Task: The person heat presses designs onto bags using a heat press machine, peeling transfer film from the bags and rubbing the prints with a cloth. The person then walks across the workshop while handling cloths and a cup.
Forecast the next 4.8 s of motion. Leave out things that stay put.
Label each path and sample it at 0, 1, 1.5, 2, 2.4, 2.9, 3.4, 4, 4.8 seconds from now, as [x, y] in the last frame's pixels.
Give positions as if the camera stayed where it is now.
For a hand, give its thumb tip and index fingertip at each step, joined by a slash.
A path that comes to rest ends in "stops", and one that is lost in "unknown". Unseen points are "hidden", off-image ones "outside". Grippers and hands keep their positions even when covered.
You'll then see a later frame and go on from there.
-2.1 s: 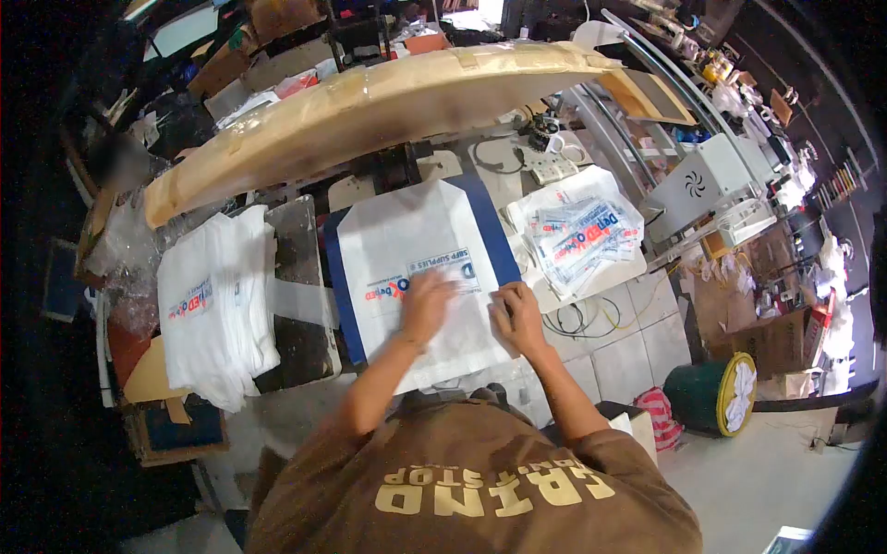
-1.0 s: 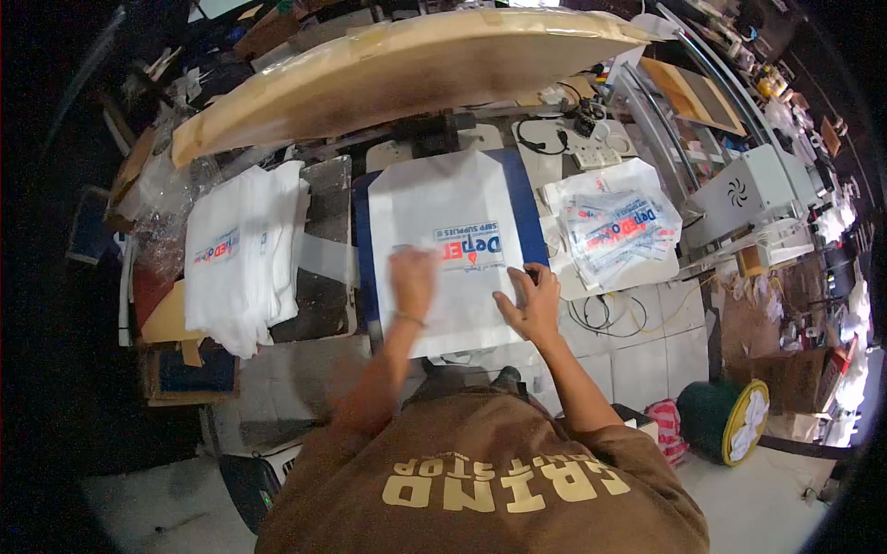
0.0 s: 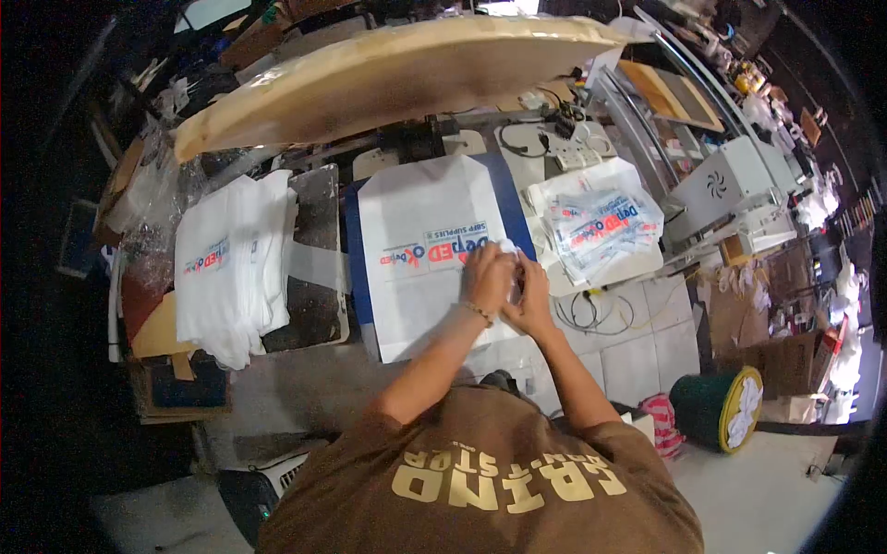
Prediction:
crumpled white cloth: [506, 248] [503, 299] [504, 299] [504, 299] [518, 304] [523, 319] [511, 312] [572, 250] hidden
clear transfer film: [432, 251] [438, 253] [442, 259] [444, 267] [455, 276] [435, 254] stops
heat press upper platen with lever handle: [402, 76] [402, 76] [402, 76] [402, 76] [402, 76] [402, 76] [402, 76] [402, 76] [434, 97]
left hand: [510, 259]/[508, 258] [414, 281]/[416, 279] [422, 297]/[426, 296] [444, 314]/[444, 314] [457, 325]/[454, 326] [376, 245]/[367, 235] [400, 274]/[394, 265] [385, 271]/[379, 262] [306, 346]/[306, 333]
right hand: [493, 295]/[519, 251] [501, 305]/[518, 302] [504, 304]/[520, 305] [505, 306]/[519, 301] [526, 304]/[528, 290] [508, 315]/[518, 311] [500, 312]/[505, 296] [543, 261]/[561, 236] unknown

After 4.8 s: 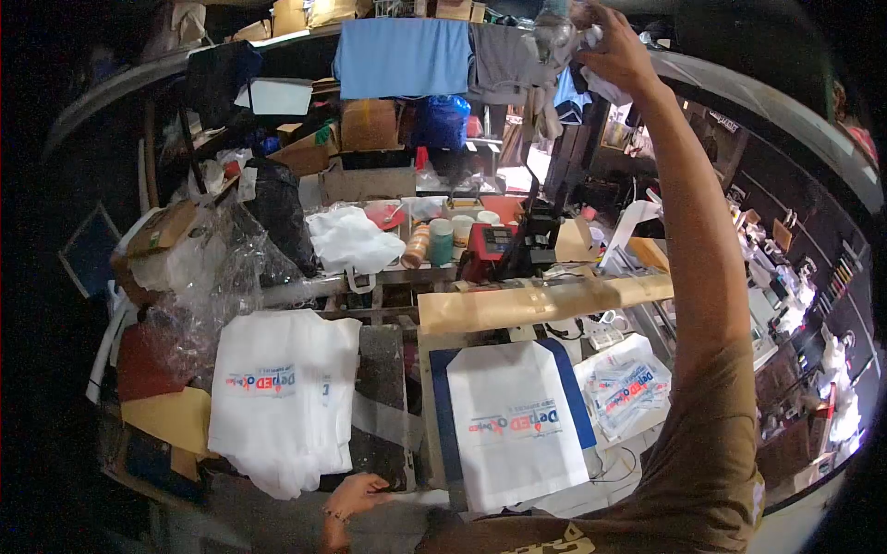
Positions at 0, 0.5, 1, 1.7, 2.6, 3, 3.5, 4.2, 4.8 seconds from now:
crumpled white cloth: [604, 76] [700, 156] [766, 246] [671, 497] [676, 465] [681, 459] [687, 450] [741, 288] [617, 70]
heat press upper platen with lever handle: [543, 301] [535, 302] [526, 303] [526, 303] [526, 303] [526, 303] [526, 303] [526, 303] [512, 283]

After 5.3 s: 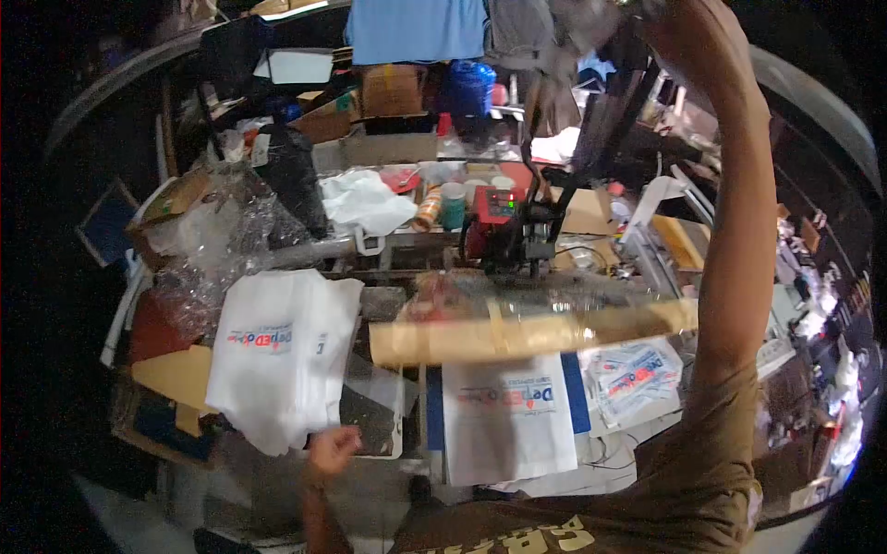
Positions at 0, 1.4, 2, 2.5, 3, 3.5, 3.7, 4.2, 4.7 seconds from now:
heat press upper platen with lever handle: [534, 316] [511, 391] stops
left hand: [357, 439]/[355, 430] [485, 248]/[501, 213] [499, 224]/[512, 208] stops
right hand: [656, 16]/outside [666, 455]/[693, 434] [648, 469]/[690, 447] [632, 481]/[688, 445] [647, 472]/[689, 444] [624, 494]/[681, 448] [623, 492]/[681, 447] [630, 473]/[677, 446] [634, 471]/[677, 446]

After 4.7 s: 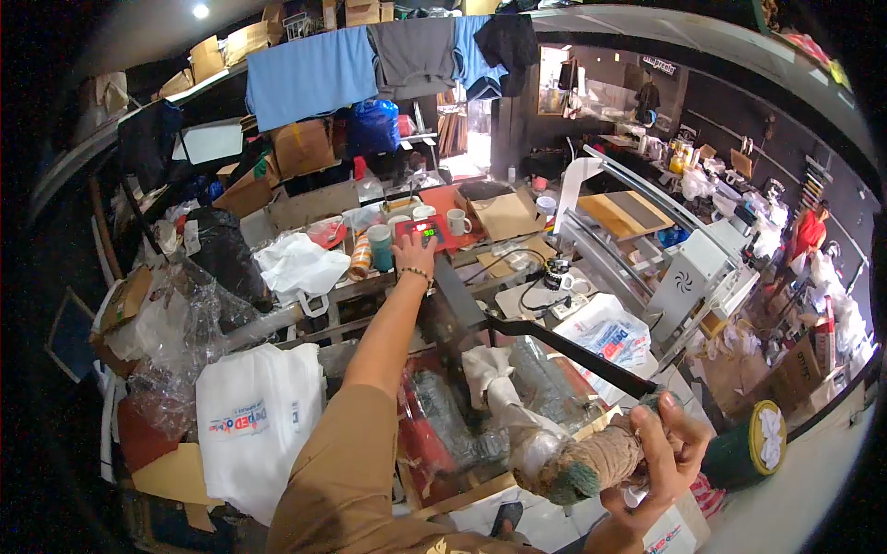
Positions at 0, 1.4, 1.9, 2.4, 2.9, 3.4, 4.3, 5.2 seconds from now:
heat press upper platen with lever handle: [482, 407] [478, 406] [468, 411] [460, 410] [465, 406] [468, 406] [473, 402] [474, 402]
left hand: [427, 249]/[432, 237] [420, 276]/[419, 239] [415, 270]/[417, 238] [424, 273]/[425, 237] [421, 276]/[419, 240] [422, 264]/[422, 241] [418, 264]/[419, 239] [423, 253]/[433, 234]
right hand: [605, 447]/[636, 413] [603, 455]/[637, 411] [599, 459]/[642, 403] [602, 454]/[645, 402] [598, 464]/[643, 405] [601, 459]/[645, 407] [599, 440]/[638, 408] [601, 441]/[639, 410]

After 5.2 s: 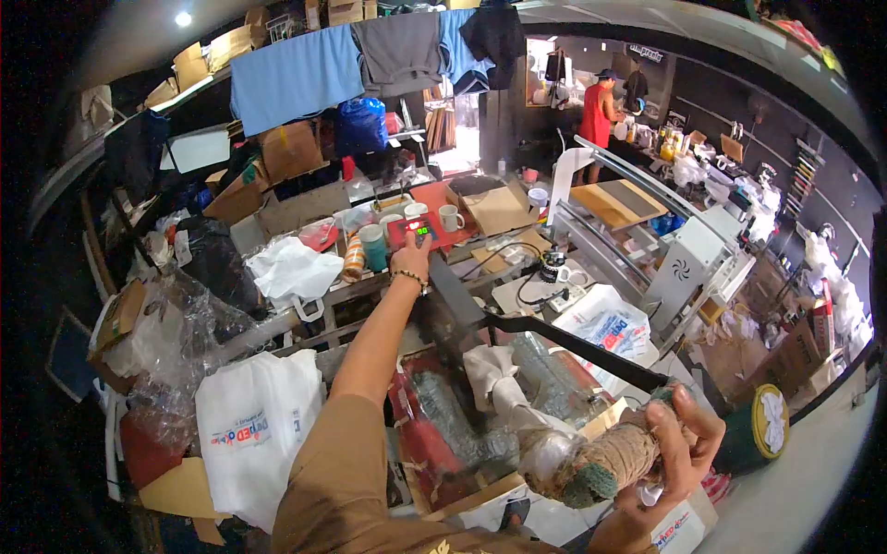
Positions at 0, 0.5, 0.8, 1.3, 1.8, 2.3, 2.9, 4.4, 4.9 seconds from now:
crumpled white cloth: [647, 493] [648, 494] [646, 493] [647, 493] [648, 494] [647, 492] [648, 491] [681, 358] [626, 383]
heat press upper platen with lever handle: [481, 409] [485, 409] [485, 410] [485, 411] [482, 410] [482, 409] [481, 411] [480, 408] [474, 344]
left hand: [417, 252]/[427, 232] [418, 248]/[428, 231] [420, 247]/[428, 231] [419, 248]/[427, 234] [419, 251]/[428, 234] [418, 251]/[428, 232] [418, 250]/[428, 232] [381, 308]/[381, 283] unknown
right hand: [613, 441]/[650, 409] [612, 443]/[646, 412] [611, 443]/[644, 412] [611, 448]/[645, 413] [612, 445]/[648, 411] [604, 462]/[648, 414] [611, 459]/[651, 407] [649, 312]/[673, 213] unknown

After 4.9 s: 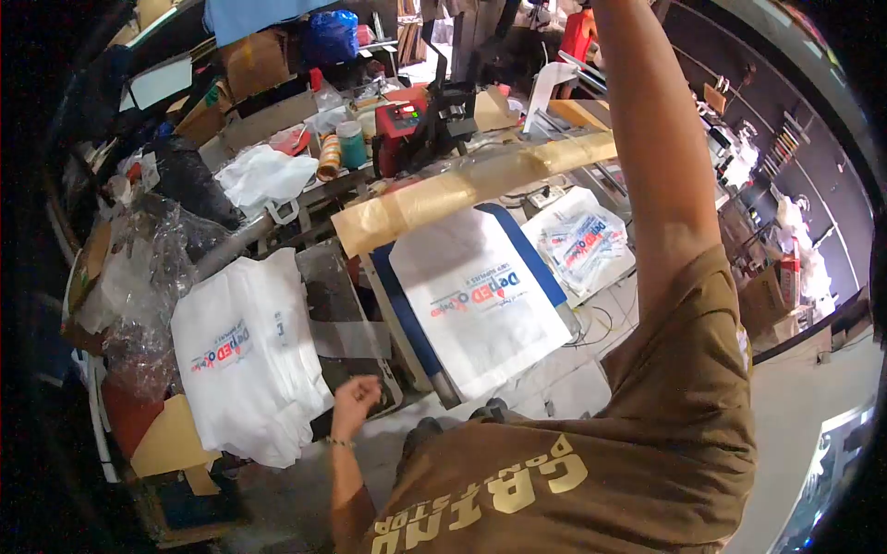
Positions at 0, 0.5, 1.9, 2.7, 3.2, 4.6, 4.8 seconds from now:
crumpled white cloth: [669, 201] [626, 226] [548, 290] [639, 320] [695, 301] [551, 389] [550, 388]
heat press upper platen with lever handle: [491, 197] [479, 150] [479, 150] [454, 156] [534, 277] [478, 295] [478, 294]

